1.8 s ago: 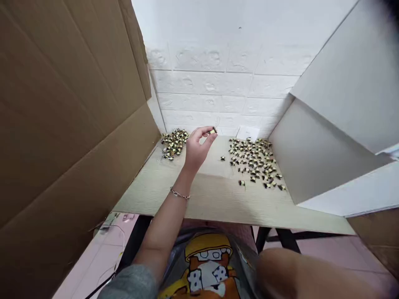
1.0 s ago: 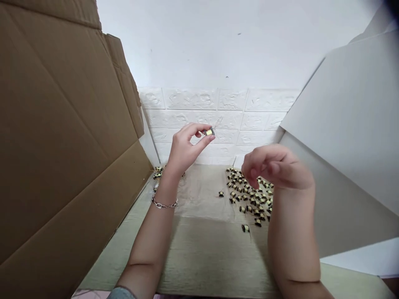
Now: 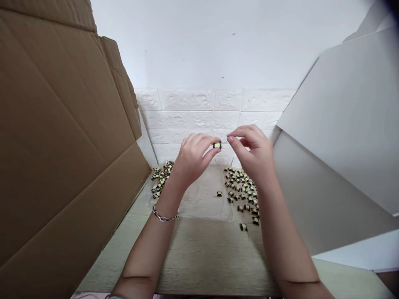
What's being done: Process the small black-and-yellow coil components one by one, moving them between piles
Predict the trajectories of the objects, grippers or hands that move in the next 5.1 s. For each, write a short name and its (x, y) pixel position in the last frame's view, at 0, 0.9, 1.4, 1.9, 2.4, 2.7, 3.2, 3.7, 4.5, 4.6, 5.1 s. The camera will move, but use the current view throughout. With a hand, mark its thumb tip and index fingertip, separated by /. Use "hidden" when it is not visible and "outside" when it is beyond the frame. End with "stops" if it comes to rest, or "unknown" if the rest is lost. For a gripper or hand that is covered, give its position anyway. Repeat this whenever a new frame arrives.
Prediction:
left hand: (220, 149)/(221, 143) (225, 154)/(224, 147) (228, 155)/(221, 146) (223, 152)/(217, 144) (223, 154)/(219, 147) (224, 155)/(223, 146) (226, 155)/(226, 147) (220, 150)/(221, 144) (219, 151)/(218, 144) (219, 151)/(218, 143) (215, 153)/(218, 144)
right hand: (230, 138)/(227, 137) (235, 146)/(232, 148) (234, 148)/(231, 145) (226, 149)/(224, 147) (228, 146)/(224, 149) (232, 142)/(229, 157) (235, 142)/(231, 158) (227, 148)/(226, 161) (227, 147)/(229, 162) (225, 149)/(228, 164) (213, 158)/(215, 166)

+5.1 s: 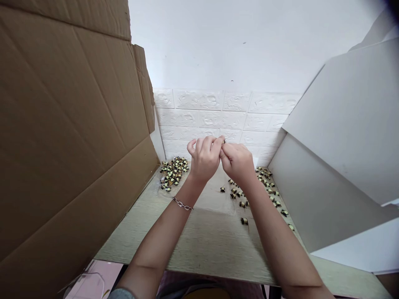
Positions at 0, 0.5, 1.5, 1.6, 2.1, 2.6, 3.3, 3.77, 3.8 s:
left hand: (221, 146)/(225, 138) (218, 135)/(222, 134) (224, 141)/(229, 141) (224, 141)/(230, 141) (225, 142)/(225, 138) (222, 142)/(221, 135) (225, 149)/(227, 137) stops
right hand: (219, 150)/(221, 158) (236, 141)/(231, 144) (230, 144)/(224, 143) (230, 145)/(224, 143) (230, 147)/(225, 143) (224, 148)/(227, 141) (232, 146)/(229, 147) (234, 147)/(233, 150) (234, 147)/(233, 150)

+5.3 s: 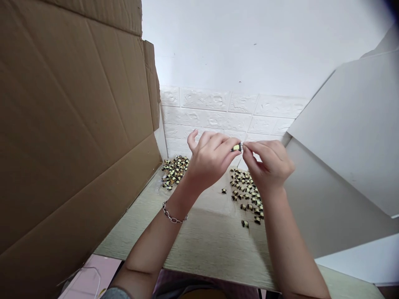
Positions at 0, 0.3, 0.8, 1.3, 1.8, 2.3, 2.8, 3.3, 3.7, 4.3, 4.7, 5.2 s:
small black-and-yellow coil with wire leads: (237, 147) (236, 147) (244, 149) (231, 149) (229, 151) (227, 151) (233, 147) (237, 148) (240, 149) (234, 151) (234, 153) (233, 155)
left hand: (240, 151)/(238, 145) (240, 151)/(239, 145) (242, 148)/(250, 149) (229, 143)/(233, 150) (227, 148)/(230, 153) (227, 146)/(228, 152) (239, 150)/(239, 144) (243, 153)/(241, 145) (239, 146)/(242, 152) (233, 146)/(236, 155) (234, 148)/(237, 156) (234, 150)/(236, 158)
right hand: (245, 150)/(244, 148) (245, 149)/(244, 149) (249, 148)/(247, 151) (239, 148)/(235, 147) (235, 149)/(230, 152) (236, 151)/(228, 151) (244, 150)/(239, 151) (247, 153)/(243, 154) (249, 151)/(241, 150) (242, 152)/(240, 149) (242, 153)/(239, 153) (240, 155)/(238, 156)

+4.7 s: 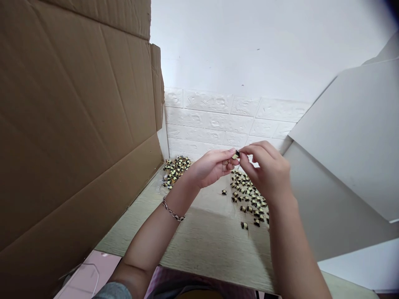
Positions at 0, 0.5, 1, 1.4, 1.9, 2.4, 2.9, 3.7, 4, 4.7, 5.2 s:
small black-and-yellow coil with wire leads: (236, 154) (234, 156) (235, 157) (246, 154) (244, 158) (239, 153) (231, 143) (228, 146) (226, 146) (230, 148) (230, 148)
left hand: (236, 150)/(238, 158) (235, 152)/(237, 159) (237, 151)/(239, 160) (245, 154)/(252, 154) (250, 163)/(259, 157) (241, 150)/(247, 153) (232, 144)/(233, 141) (230, 149)/(228, 142) (229, 149)/(227, 142) (232, 153)/(232, 145) (233, 151)/(232, 145)
right hand: (244, 155)/(240, 154) (242, 156)/(239, 158) (241, 156)/(239, 157) (247, 163)/(248, 159) (248, 166)/(252, 162) (243, 156)/(239, 154) (240, 152)/(236, 154) (243, 152)/(240, 154) (242, 152)/(238, 152) (237, 154)/(234, 154) (241, 149)/(237, 149)

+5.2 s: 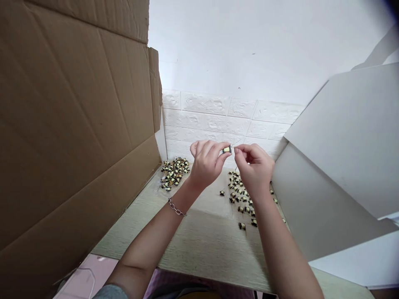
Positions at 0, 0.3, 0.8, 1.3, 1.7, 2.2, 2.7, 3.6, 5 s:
left hand: (230, 153)/(229, 146) (231, 153)/(230, 147) (231, 152)/(230, 146) (231, 153)/(231, 146) (233, 154)/(233, 147) (232, 152)/(233, 146) (228, 147)/(236, 151) (228, 147)/(235, 150) (226, 146)/(231, 151)

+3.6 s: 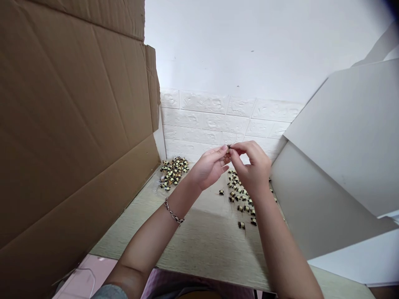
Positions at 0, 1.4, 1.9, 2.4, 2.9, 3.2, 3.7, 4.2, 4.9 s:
left hand: (227, 146)/(233, 149) (224, 145)/(229, 151) (227, 149)/(234, 153) (230, 148)/(235, 153) (225, 147)/(230, 152) (223, 145)/(229, 145) (234, 154)/(234, 146) stops
right hand: (233, 150)/(229, 150) (231, 151)/(226, 150) (233, 151)/(228, 152) (235, 150)/(231, 153) (229, 151)/(226, 153) (231, 155)/(227, 155) (239, 144)/(236, 142) (240, 145)/(237, 148) (241, 146)/(236, 144)

